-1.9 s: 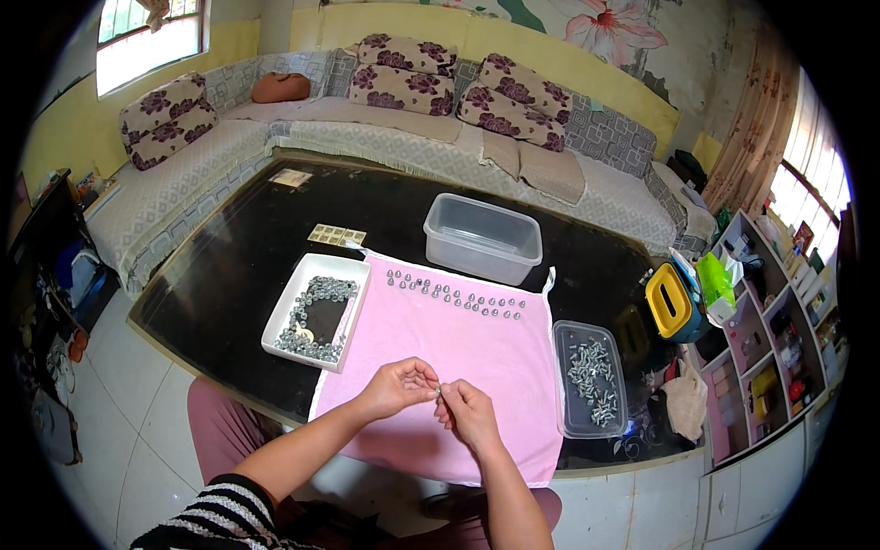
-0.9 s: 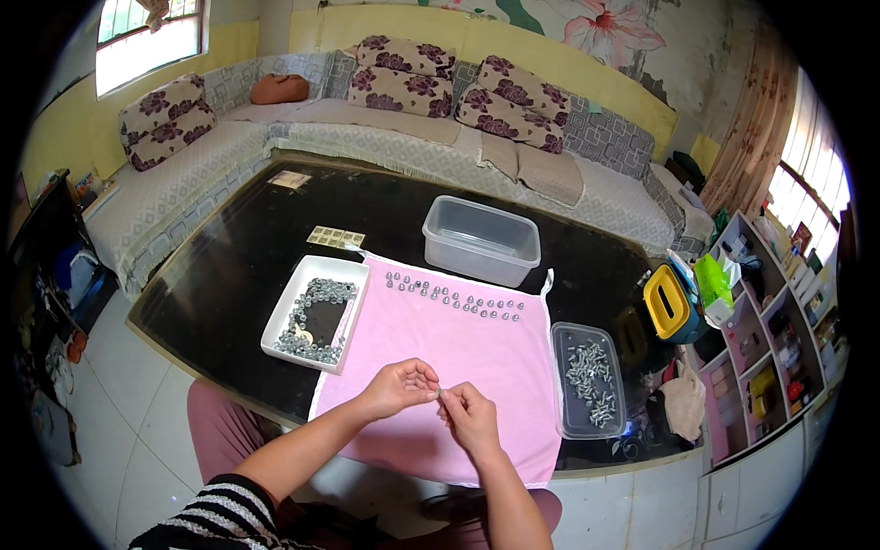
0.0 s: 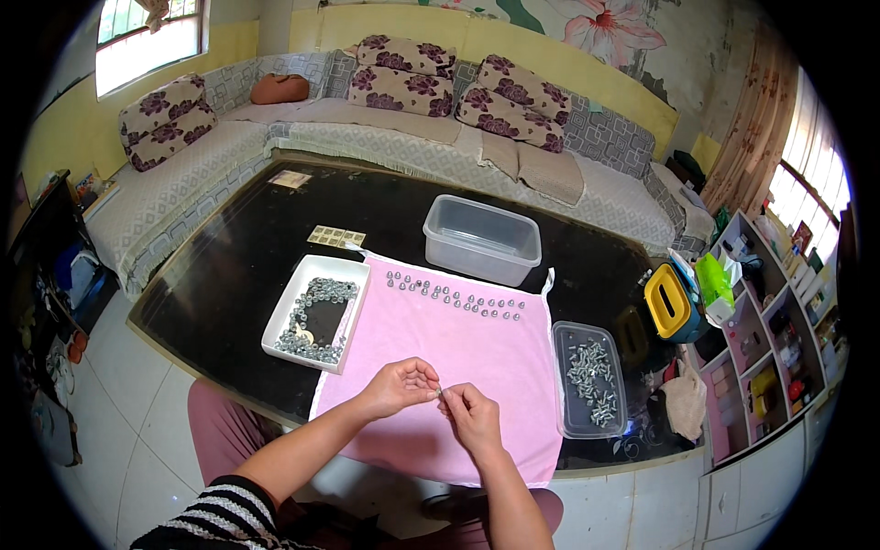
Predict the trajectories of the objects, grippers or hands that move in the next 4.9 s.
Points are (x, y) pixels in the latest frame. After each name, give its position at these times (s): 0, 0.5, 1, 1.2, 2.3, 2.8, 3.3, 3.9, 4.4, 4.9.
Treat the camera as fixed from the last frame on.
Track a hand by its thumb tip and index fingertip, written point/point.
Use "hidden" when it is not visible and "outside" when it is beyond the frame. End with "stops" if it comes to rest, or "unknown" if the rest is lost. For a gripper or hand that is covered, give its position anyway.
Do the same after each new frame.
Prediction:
right hand: (443, 397)/(448, 393) (442, 396)/(449, 390) (444, 393)/(448, 393) (441, 392)/(446, 393) (446, 390)/(440, 397) (446, 388)/(438, 399) (450, 386)/(437, 401) (449, 385)/(437, 398) (450, 382)/(436, 401) (449, 386)/(434, 405)

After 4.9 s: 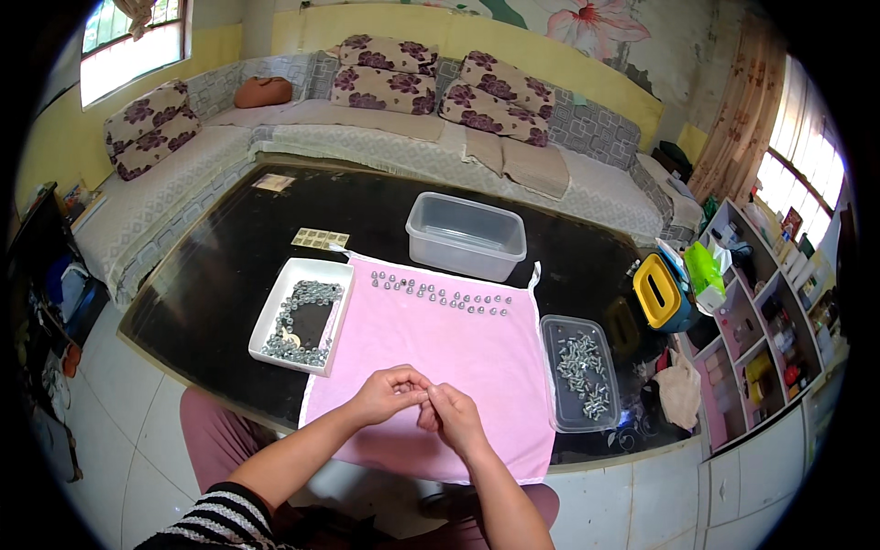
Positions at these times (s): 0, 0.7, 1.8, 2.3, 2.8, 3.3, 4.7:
small silver bolt with nut: (426, 392) (464, 373) (512, 312) stops
left hand: (425, 395)/(429, 388) (458, 374)/(461, 370) (468, 377)/(473, 368) (408, 413)/(414, 401) (301, 343)/(299, 333) (328, 344)/(323, 342) (423, 376)/(430, 367)
right hand: (437, 384)/(424, 404) (461, 409)/(463, 413) (571, 396)/(580, 391) (563, 386)/(565, 386) (466, 400)/(465, 398) (462, 395)/(464, 393) (436, 378)/(436, 376)

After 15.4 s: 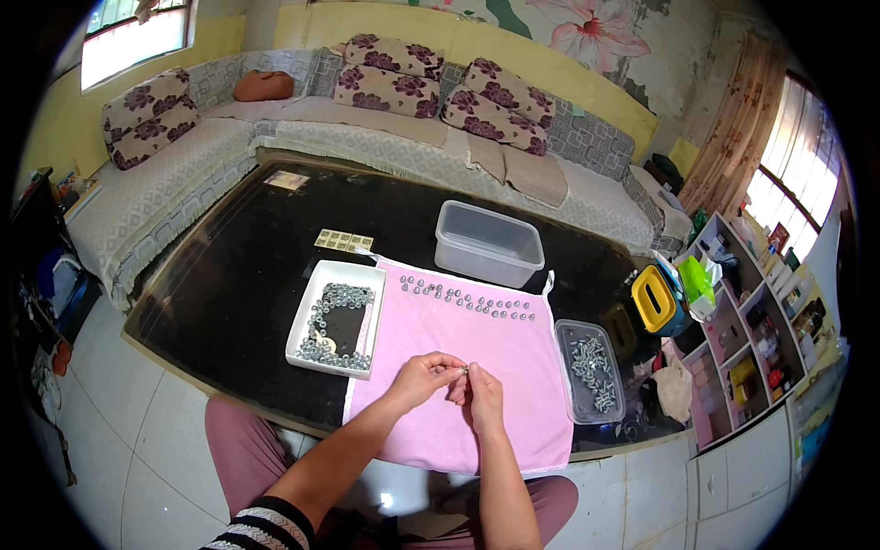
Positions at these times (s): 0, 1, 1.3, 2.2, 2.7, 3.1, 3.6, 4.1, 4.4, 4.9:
small silver bolt: (465, 370) (466, 371) (465, 371) (462, 369) (472, 377) (474, 322) (476, 312) stops
small silver nut: (463, 370) (464, 372) (464, 371) (461, 370) (471, 378) (474, 324) (477, 313) stops
left hand: (459, 370)/(463, 366) (458, 373)/(462, 369) (458, 371)/(462, 368) (455, 372)/(458, 368) (464, 379)/(467, 375) (473, 325)/(469, 322) (472, 318)/(464, 311) (330, 339)/(327, 328) (326, 351)/(325, 342) (323, 346)/(321, 342)
right hand: (472, 366)/(458, 378) (475, 365)/(458, 380) (473, 365)/(458, 379) (468, 364)/(452, 377) (474, 369)/(464, 392) (573, 376)/(578, 367) (570, 380)/(575, 369) (573, 375)/(574, 371) (577, 380)/(578, 376) (578, 383)/(575, 380)

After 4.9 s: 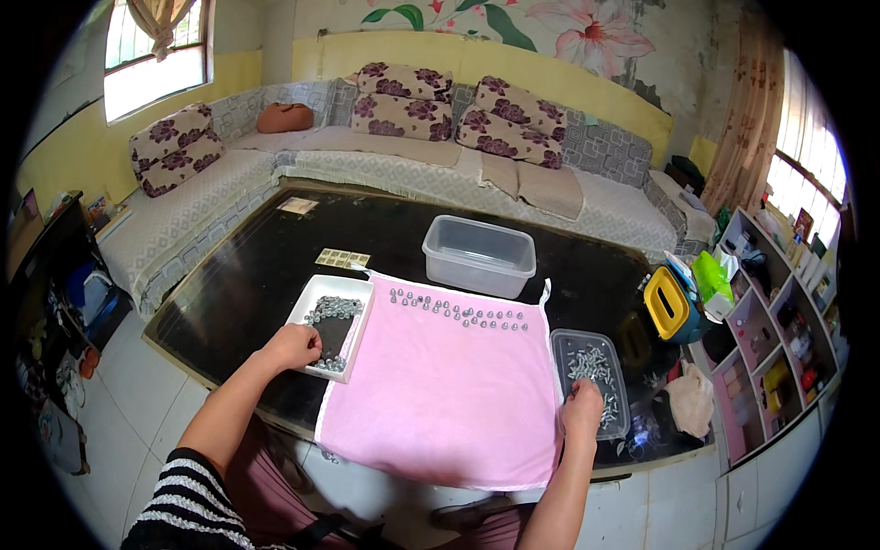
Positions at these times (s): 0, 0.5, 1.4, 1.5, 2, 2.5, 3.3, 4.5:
small silver bolt: hidden (563, 380) (454, 393) stops
small silver nut: hidden (349, 335) (447, 392) stops
left hand: (316, 353)/(315, 350) (347, 340)/(347, 335) (446, 399)/(449, 386) (446, 399)/(449, 388) (448, 394)/(450, 386) stops
right hand: (577, 396)/(574, 393) (564, 384)/(565, 377) (453, 396)/(458, 385) (454, 397)/(459, 386) (457, 393)/(460, 385) (459, 391)/(459, 386) (459, 384)/(452, 388) (461, 384)/(453, 392)

